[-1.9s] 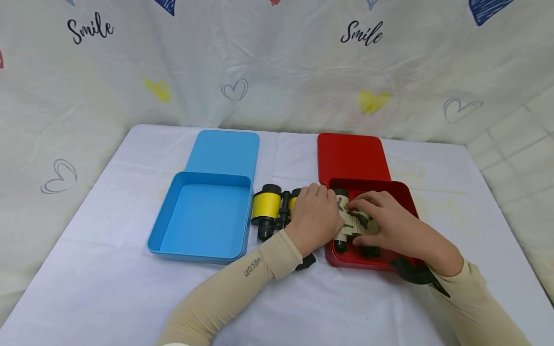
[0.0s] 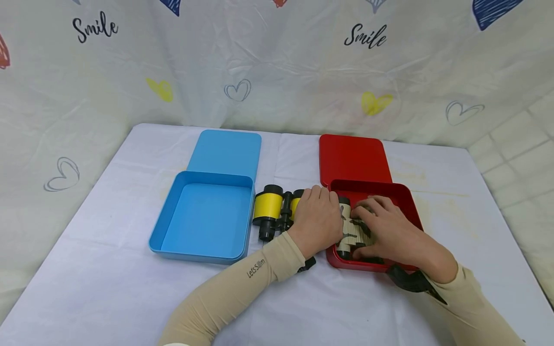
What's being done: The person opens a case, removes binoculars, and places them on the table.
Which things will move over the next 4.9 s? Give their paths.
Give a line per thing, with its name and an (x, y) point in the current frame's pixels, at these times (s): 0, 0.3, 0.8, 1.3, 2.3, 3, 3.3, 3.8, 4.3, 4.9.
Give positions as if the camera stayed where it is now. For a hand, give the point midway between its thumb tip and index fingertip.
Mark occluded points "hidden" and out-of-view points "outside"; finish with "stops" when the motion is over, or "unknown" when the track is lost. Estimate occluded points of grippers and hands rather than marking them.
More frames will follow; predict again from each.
camouflage binoculars: (357, 230) (358, 231) (359, 232) (359, 232) (365, 226) (374, 217) (380, 215) (392, 211) (411, 206) (435, 203)
right hand: (361, 238) (362, 241) (364, 243) (364, 242) (371, 233) (382, 224) (388, 223) (402, 219) (423, 213) (442, 210)

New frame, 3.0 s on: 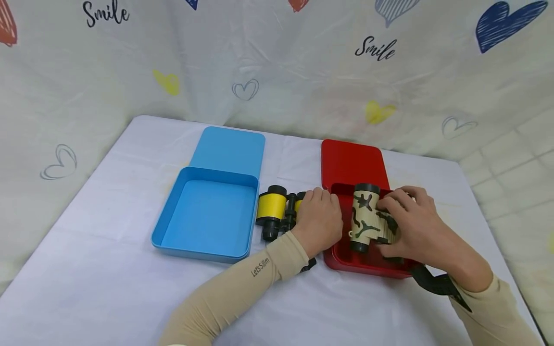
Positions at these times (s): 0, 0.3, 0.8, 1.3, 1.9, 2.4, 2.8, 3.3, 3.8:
camouflage binoculars: (378, 221) (385, 220) (396, 216) (415, 212) (437, 211) (447, 208) (449, 213) (448, 222) (440, 227)
right hand: (386, 229) (393, 227) (406, 225) (425, 219) (444, 217) (452, 215) (461, 221) (455, 228) (446, 233)

